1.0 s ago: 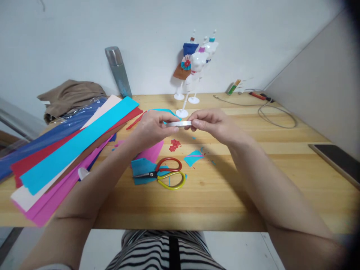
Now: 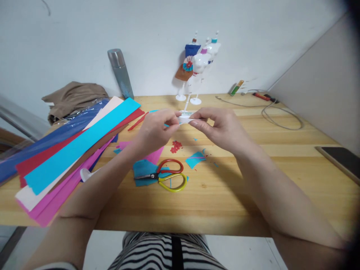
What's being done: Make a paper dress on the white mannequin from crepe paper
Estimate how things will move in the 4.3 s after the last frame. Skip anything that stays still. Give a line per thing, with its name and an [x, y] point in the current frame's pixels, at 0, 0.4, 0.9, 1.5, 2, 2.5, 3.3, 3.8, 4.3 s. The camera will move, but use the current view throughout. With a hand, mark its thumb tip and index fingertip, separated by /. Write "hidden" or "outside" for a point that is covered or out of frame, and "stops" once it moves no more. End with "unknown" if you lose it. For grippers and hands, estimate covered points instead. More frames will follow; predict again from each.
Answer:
white tape roll: [183, 118] [191, 124] [194, 122] [190, 121] [186, 120] [186, 121] [186, 124] [184, 126] [177, 117]
left hand: [176, 125]/[174, 130] [176, 129]/[170, 129] [174, 128]/[168, 129] [174, 126]/[165, 127] [171, 122]/[165, 123] [165, 120]/[166, 125] [174, 131]/[168, 134] [175, 135]/[168, 139] [174, 142]/[171, 149]
right hand: [184, 122]/[192, 128] [208, 105]/[210, 131] [220, 102]/[203, 121] [204, 115]/[205, 122] [198, 115]/[200, 122] [195, 117]/[196, 124] [198, 119]/[196, 125] [190, 134]/[182, 133] [190, 138]/[194, 138]

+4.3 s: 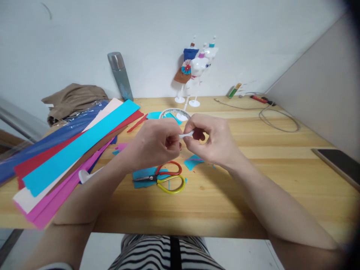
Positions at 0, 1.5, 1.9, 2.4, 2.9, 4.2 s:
white tape roll: [175, 120] [181, 122] [183, 123] [184, 116] [171, 107] [178, 115]
left hand: [173, 144]/[169, 151] [181, 145]/[170, 149] [179, 145]/[170, 151] [179, 135]/[170, 143] [171, 129]/[174, 139] [180, 132]/[171, 142]
right hand: [188, 140]/[192, 140] [190, 144]/[191, 141] [192, 142]/[193, 143] [200, 123]/[206, 122] [185, 128]/[186, 134] [187, 130]/[202, 138]

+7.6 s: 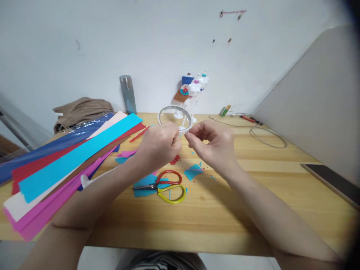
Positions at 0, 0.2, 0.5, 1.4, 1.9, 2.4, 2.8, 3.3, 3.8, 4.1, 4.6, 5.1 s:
white tape roll: [174, 119] [176, 120] [183, 126] [163, 88] [167, 110] [173, 113] [186, 125] [190, 130] [179, 116] [182, 128] [185, 143] [183, 132]
red and yellow scissors: [161, 187] [161, 187] [161, 187] [161, 187] [173, 186] [206, 172] [207, 162] [211, 168] [218, 170] [216, 171] [212, 173] [212, 173]
curled strip of tape: hidden hidden hidden hidden hidden [185, 131] [191, 141] [183, 147] [184, 186] stops
left hand: [172, 136]/[168, 145] [173, 138]/[169, 148] [175, 137]/[168, 141] [136, 95]/[138, 100] [153, 109]/[151, 112] [156, 111]/[153, 114] [168, 122]/[167, 128] [175, 129]/[169, 133] [159, 116]/[155, 122] [168, 128]/[164, 133] [178, 144]/[173, 146] [175, 135]/[167, 142]
right hand: [182, 134]/[191, 139] [183, 135]/[195, 141] [202, 128]/[208, 130] [175, 184]/[164, 187] [180, 196]/[164, 178] [221, 164]/[186, 169] [213, 146]/[184, 165] [211, 150]/[198, 175] [208, 170]/[214, 166] unknown

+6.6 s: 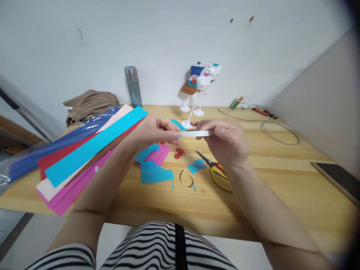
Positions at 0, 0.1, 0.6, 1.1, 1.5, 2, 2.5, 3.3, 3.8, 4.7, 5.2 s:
white tape roll: [195, 133] [196, 134] [197, 135] [194, 138] [191, 135] [187, 135] [188, 125] [186, 122] [192, 135] [191, 136] [191, 138]
left hand: [179, 140]/[174, 139] [182, 140]/[175, 141] [186, 139]/[166, 131] [189, 142]/[168, 132] [182, 139]/[169, 134] [180, 139]/[166, 131] [172, 124]/[170, 126] [173, 122]/[170, 125] [186, 132]/[182, 131] [152, 119]/[155, 121] [154, 122]/[155, 128]
right hand: [212, 127]/[200, 137] [217, 126]/[203, 138] [219, 129]/[205, 141] [218, 130]/[204, 144] [213, 125]/[193, 133] [226, 119]/[197, 118] [218, 123]/[201, 137] [208, 135]/[194, 132] [207, 132]/[198, 140] [196, 137]/[193, 140] unknown

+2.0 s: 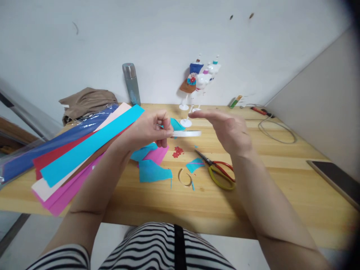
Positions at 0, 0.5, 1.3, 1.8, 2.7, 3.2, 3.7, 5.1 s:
white tape roll: [186, 133] [187, 123] [186, 120] [191, 134] [189, 134] [188, 136] [185, 139] [185, 139]
mannequin in pink and blue paper dress: [145, 151] [145, 151] [145, 151] [145, 151] [145, 151] [145, 151] [139, 152] [134, 152]
left hand: [178, 137]/[164, 130] [170, 122]/[168, 124] [172, 120]/[168, 124] [184, 130]/[180, 129] [150, 117]/[153, 119] [152, 120]/[153, 126] [140, 136]/[135, 136] [144, 147]/[133, 146]
right hand: [226, 117]/[196, 116] [218, 121]/[199, 136] [207, 133]/[193, 130] [206, 130]/[196, 139] [194, 136]/[191, 139] unknown

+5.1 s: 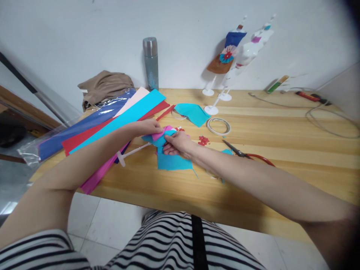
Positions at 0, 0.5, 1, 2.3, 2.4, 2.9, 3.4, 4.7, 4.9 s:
mannequin in pink and blue paper dress: [161, 138] [161, 138] [160, 138] [220, 90] [220, 91] [211, 97] [211, 96] [216, 94] [215, 94]
left hand: [166, 134]/[154, 132] [165, 136]/[156, 135] [168, 138]/[154, 134] [220, 99]/[206, 96] [218, 101]/[206, 97] [206, 105]/[202, 92] [193, 92]/[190, 90] [205, 106]/[189, 117] [205, 106]/[183, 117]
right hand: [163, 138]/[162, 142] [162, 138]/[161, 143] [164, 137]/[164, 142] [212, 96]/[205, 98] [210, 96]/[205, 100] [206, 101]/[205, 96] [206, 99]/[205, 96] [203, 101]/[205, 101] [202, 102]/[205, 101]

